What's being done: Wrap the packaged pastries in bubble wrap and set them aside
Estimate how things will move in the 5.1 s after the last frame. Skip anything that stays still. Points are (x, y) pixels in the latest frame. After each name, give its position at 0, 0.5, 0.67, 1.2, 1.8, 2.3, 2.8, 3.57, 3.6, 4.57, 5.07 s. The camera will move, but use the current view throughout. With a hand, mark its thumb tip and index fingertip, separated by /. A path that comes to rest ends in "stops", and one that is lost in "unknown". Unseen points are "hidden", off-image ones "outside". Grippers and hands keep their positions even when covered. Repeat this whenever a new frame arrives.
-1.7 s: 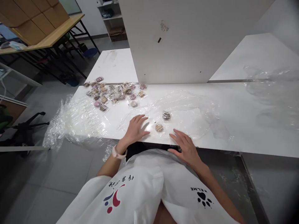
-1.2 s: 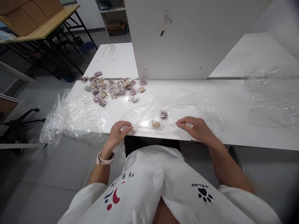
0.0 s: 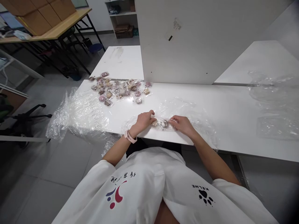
clear bubble wrap sheet: (171, 121) (169, 121) (168, 117) (173, 118) (188, 126) (187, 124) (166, 113) (175, 124) (177, 126) (211, 93) (228, 77)
clear bubble wrap sheet: (278, 127) (278, 127) (278, 127) (278, 127) (278, 127) (278, 127) (278, 127) (278, 127) (278, 127) (278, 127) (298, 127)
brown and tan packaged pastry pair: (160, 123) (161, 120) (162, 115) (164, 115) (172, 119) (172, 118) (164, 113) (174, 124) (176, 126) (211, 93) (228, 77)
left hand: (155, 118)/(154, 116) (155, 120)/(157, 118) (151, 111)/(152, 108) (161, 109)/(159, 103) (175, 129)/(181, 127) (174, 126)/(178, 128) (168, 124)/(168, 121) (167, 122)/(176, 121) (168, 124)/(178, 124) (154, 127)/(155, 118) (155, 127)/(155, 118)
right hand: (169, 121)/(169, 123) (169, 121)/(166, 118) (169, 114)/(169, 114) (170, 114)/(169, 115) (189, 140)/(192, 134) (190, 120)/(190, 126) (164, 105)/(162, 113) (187, 123)/(178, 114) (185, 126)/(178, 115) unknown

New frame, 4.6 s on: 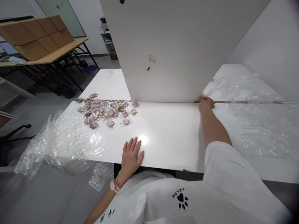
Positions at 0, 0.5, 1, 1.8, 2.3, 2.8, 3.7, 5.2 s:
clear bubble wrap sheet: (193, 113) (207, 97) hidden hidden hidden hidden hidden hidden
clear bubble wrap sheet: (266, 143) (276, 147) (144, 147) (167, 141) (161, 148) (164, 143) (168, 138) (163, 130)
brown and tan packaged pastry pair: (193, 113) (207, 97) hidden hidden hidden hidden hidden hidden
purplish packaged pastry pair: hidden hidden hidden (121, 113) (126, 109) (101, 111) (162, 152) (163, 138)
left hand: (142, 151)/(142, 141) (142, 151)/(142, 141) (131, 142)/(130, 135) (126, 119)/(127, 113) (129, 116)/(129, 108) (108, 109)/(104, 103) (162, 159)/(173, 148) (159, 141)/(161, 136)

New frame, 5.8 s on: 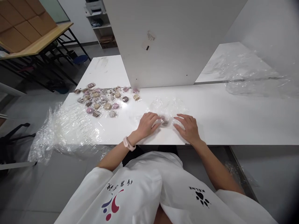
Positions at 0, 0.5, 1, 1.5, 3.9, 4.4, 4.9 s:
clear bubble wrap sheet: (166, 113) (166, 117) (168, 117) (171, 116) hidden hidden hidden
clear bubble wrap sheet: (255, 88) (255, 88) (255, 88) (255, 88) (291, 67) (163, 130) (143, 69)
purplish packaged pastry pair: (164, 121) (163, 116) (161, 115) (169, 114) hidden hidden hidden
left hand: (160, 122)/(161, 118) (160, 111)/(155, 117) (155, 116)/(147, 110) (168, 121)/(168, 106) (144, 132)/(144, 127) (147, 119)/(154, 121) (121, 100)/(117, 97)
right hand: (175, 124)/(174, 118) (174, 112)/(175, 115) (188, 120)/(193, 116) (180, 114)/(181, 111) (294, 33)/(293, 26) (143, 155)/(142, 158) (203, 118)/(221, 106)

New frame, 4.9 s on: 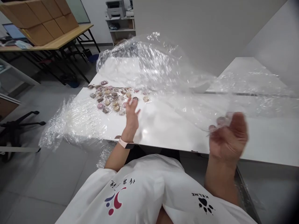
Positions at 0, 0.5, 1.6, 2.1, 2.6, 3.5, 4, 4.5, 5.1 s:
clear bubble wrap sheet: (164, 72) (169, 124) (175, 130) (183, 116) (198, 93) (142, 123) (171, 128) stops
pink and brown packaged pastry pair: hidden (124, 108) (126, 97) (106, 88) (108, 69) (135, 116) (150, 120) (169, 131) (167, 131)
left hand: (136, 98)/(131, 95) (143, 120)/(144, 118) (127, 99)/(130, 94) (112, 92)/(108, 84) (116, 66)/(103, 56) (142, 113)/(139, 106) (156, 118)/(155, 108) (176, 132)/(179, 119) (148, 144)/(148, 145)
right hand: (218, 125)/(239, 115) (197, 140)/(199, 130) (213, 130)/(213, 124) unknown

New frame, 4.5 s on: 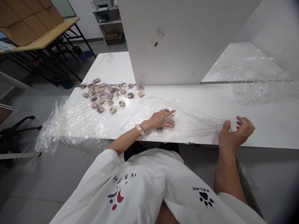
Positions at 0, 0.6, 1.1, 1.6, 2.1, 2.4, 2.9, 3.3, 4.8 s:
clear bubble wrap sheet: (171, 119) (168, 120) (172, 120) (168, 125) (166, 125) (166, 117) (166, 116) (165, 116) hidden
clear bubble wrap sheet: (259, 93) (259, 93) (259, 93) (259, 93) (259, 93) (259, 93) (259, 93) (259, 93) (278, 77)
pink and brown packaged pastry pair: (165, 126) (164, 126) (164, 123) (163, 126) (162, 126) (161, 115) (161, 114) (162, 110) hidden
left hand: (172, 125)/(175, 113) (145, 140)/(146, 141) (153, 128)/(158, 117) (153, 123)/(152, 122) (148, 128)/(149, 126) (150, 112)/(148, 114) (149, 114)/(150, 109) (154, 110)/(156, 108) (145, 123)/(145, 119)

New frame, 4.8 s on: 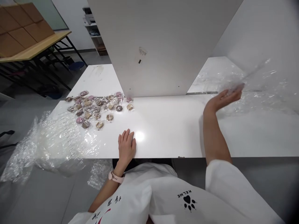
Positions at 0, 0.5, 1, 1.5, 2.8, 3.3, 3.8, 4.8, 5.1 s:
clear bubble wrap sheet: (250, 93) (245, 101) (203, 117) (157, 137) (161, 133) (177, 105) (118, 93) (168, 139) (158, 137)
golden packaged pastry pair: (105, 121) (105, 121) (105, 121) (105, 121) (108, 127) (95, 131) (116, 133) (162, 137) (148, 143)
left hand: (133, 139)/(133, 134) (133, 139)/(134, 133) (132, 138)/(133, 134) (143, 143)/(144, 135) (109, 129)/(113, 123) (98, 131)/(99, 123) unknown
right hand: (225, 88)/(236, 80) (202, 96)/(213, 90) (170, 130)/(168, 130) (172, 140)/(170, 135) (186, 120)/(189, 117) (194, 74)/(191, 83) (114, 98)/(107, 95) (179, 117)/(178, 112) (173, 125)/(173, 116)

